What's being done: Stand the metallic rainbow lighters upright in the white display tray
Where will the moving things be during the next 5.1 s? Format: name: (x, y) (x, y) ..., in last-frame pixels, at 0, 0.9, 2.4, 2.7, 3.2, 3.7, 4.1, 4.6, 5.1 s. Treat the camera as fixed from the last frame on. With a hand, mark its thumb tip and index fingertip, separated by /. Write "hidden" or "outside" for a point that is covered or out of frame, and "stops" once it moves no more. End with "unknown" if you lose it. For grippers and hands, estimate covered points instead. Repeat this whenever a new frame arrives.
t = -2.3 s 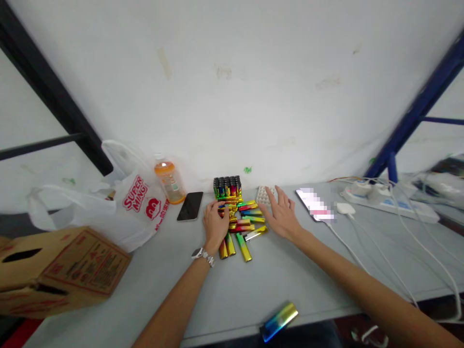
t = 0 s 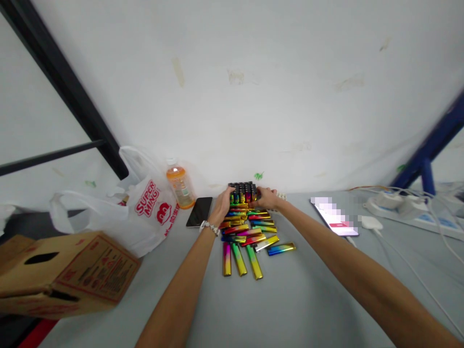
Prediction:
white display tray: (244, 204) (259, 192) (293, 201) (311, 202) (299, 202) (303, 198) (306, 198) (309, 198) (305, 195)
bunch of metallic rainbow lighters: (244, 192) (259, 204) (293, 215) (308, 213) (296, 215) (296, 210) (298, 209) (300, 212) (290, 224)
left hand: (232, 187)/(238, 192) (244, 191)/(245, 191) (276, 197)/(280, 194) (287, 196)/(291, 194) (278, 196)/(283, 200) (277, 196)/(279, 198) (277, 196)/(279, 199) (283, 197)/(282, 199) (284, 208)/(283, 201)
right hand: (249, 206)/(254, 195) (269, 211)/(261, 190) (300, 205)/(288, 211) (312, 205)/(301, 202) (298, 202)/(295, 196) (298, 194)/(295, 193) (302, 194)/(298, 192) (305, 195)/(301, 192) (308, 193)/(304, 191)

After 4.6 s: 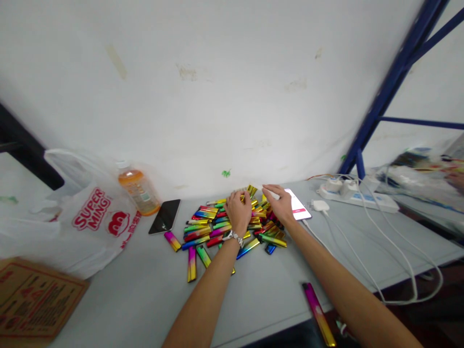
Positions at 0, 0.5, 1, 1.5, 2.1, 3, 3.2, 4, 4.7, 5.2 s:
white display tray: (268, 191) (265, 189) (253, 184) (214, 191) (209, 192) (207, 193) (208, 193) (210, 196) (215, 196) (215, 196)
bunch of metallic rainbow lighters: (258, 206) (255, 221) stops
left hand: (246, 193)/(247, 195) (249, 204)/(249, 197) (241, 201)/(240, 193) (204, 207)/(203, 202) (216, 214)/(216, 210) (200, 217)/(196, 213) (204, 218)/(199, 213) (207, 214)/(206, 211) (214, 210)/(212, 209) (225, 208)/(225, 205)
right hand: (265, 190)/(262, 187) (268, 187)/(265, 186) (259, 181)/(261, 182) (220, 180)/(223, 181) (231, 189)/(236, 185) (222, 190)/(218, 186) (224, 191)/(218, 186) (226, 188)/(224, 189) (234, 191)/(232, 189) (246, 194)/(247, 189)

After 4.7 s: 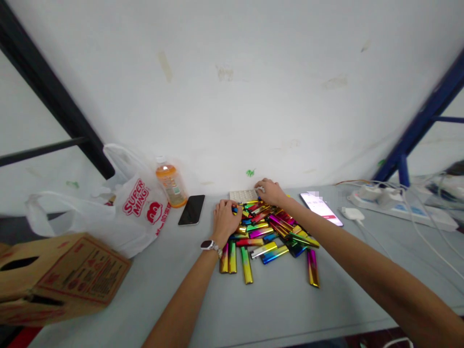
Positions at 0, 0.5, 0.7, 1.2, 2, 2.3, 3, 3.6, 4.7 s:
left hand: (239, 207)/(236, 206) (251, 207)/(250, 203) (254, 207)/(252, 202) (252, 206)/(251, 202) (246, 204)/(246, 205) (244, 205)/(243, 203) (246, 204)/(246, 206) (223, 203)/(233, 197) (227, 206)/(232, 205)
right hand: (259, 190)/(255, 188) (272, 194)/(271, 189) (269, 192)/(266, 193) (274, 194)/(274, 187) (270, 191)/(262, 191) (268, 187)/(265, 185) (258, 195)/(264, 193) (266, 199)/(264, 197) (254, 195)/(251, 187)

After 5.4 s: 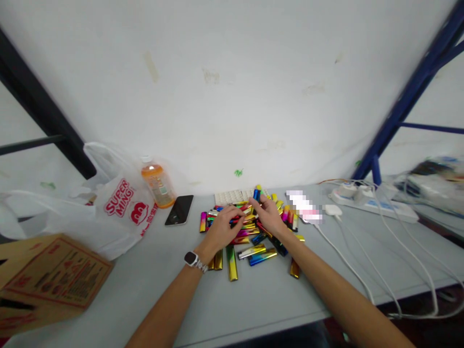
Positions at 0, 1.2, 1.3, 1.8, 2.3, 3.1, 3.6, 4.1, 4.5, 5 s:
blue and gold metallic lighter: (257, 197) (260, 202) (260, 202) (240, 186) (236, 185) stops
silver and gold metallic lighter: hidden hidden hidden hidden hidden (220, 212) (231, 203) (248, 208) (251, 206) (251, 205)
left hand: (243, 218)/(246, 219) (233, 214)/(235, 214) (228, 217)/(234, 214) (224, 221)/(233, 215) (223, 220)/(233, 216) (216, 219)/(225, 215) (236, 207)/(234, 205) (242, 215)/(238, 207) (243, 220)/(241, 221) (242, 220)/(242, 221)

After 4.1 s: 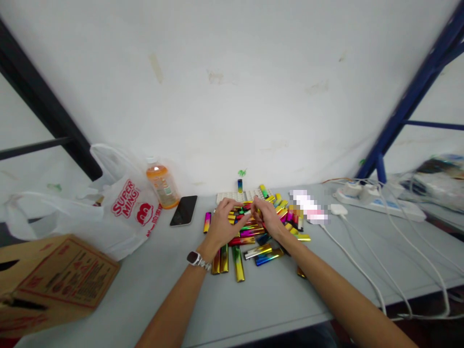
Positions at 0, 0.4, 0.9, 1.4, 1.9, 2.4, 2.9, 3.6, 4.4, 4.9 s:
silver and gold metallic lighter: (254, 208) (257, 205) (257, 205) (256, 203) (245, 195) (239, 188) stops
red and gold metallic lighter: hidden hidden hidden hidden hidden hidden (230, 208) (239, 204) (258, 204) (259, 204)
left hand: (247, 215)/(244, 206) (248, 219)/(246, 220) (248, 220)/(247, 221) (244, 221)/(246, 219) (245, 225)/(246, 222) (242, 225)/(238, 222) (241, 217)/(236, 214) (246, 211)/(241, 197) (246, 218)/(246, 219) (245, 217)/(245, 218)
right hand: (253, 197)/(254, 214) (252, 204)/(260, 215) (252, 201)/(260, 216) (248, 204)/(257, 210) (245, 196)/(243, 191) (239, 186)/(237, 185) (240, 187)/(238, 181) (244, 202)/(249, 214) (254, 202)/(261, 214) (254, 202)/(261, 214)

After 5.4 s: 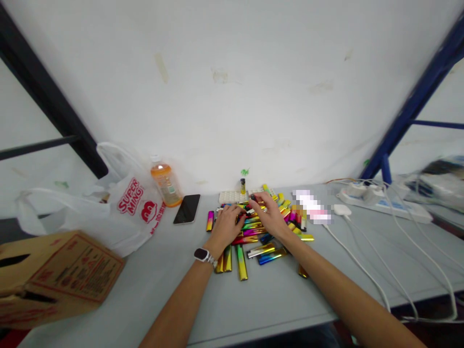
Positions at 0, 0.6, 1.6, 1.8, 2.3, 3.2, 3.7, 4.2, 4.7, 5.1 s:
red and gold metallic lighter: (254, 198) (236, 184) (238, 185) (238, 184) (238, 184) (238, 184) (238, 184) (238, 184) hidden hidden
gold metallic rainbow lighter: hidden hidden hidden (245, 210) (241, 200) (264, 206) (262, 206) (251, 196) (232, 185) (233, 186)
left hand: (245, 216)/(246, 215) (243, 218)/(246, 217) (253, 218)/(248, 214) (252, 216)/(248, 214) (243, 199)/(241, 202) (240, 204)/(242, 214) (241, 208)/(240, 214) (235, 216)/(237, 217) (235, 217)/(238, 217) (223, 211)/(224, 206)
right hand: (251, 201)/(251, 200) (238, 183)/(234, 181) (237, 182)/(236, 180) (238, 185)/(236, 176) (249, 196)/(245, 210) (268, 191)/(266, 217) (263, 193)/(262, 214) (243, 197)/(245, 198) (231, 184)/(230, 182) (234, 183)/(233, 183)

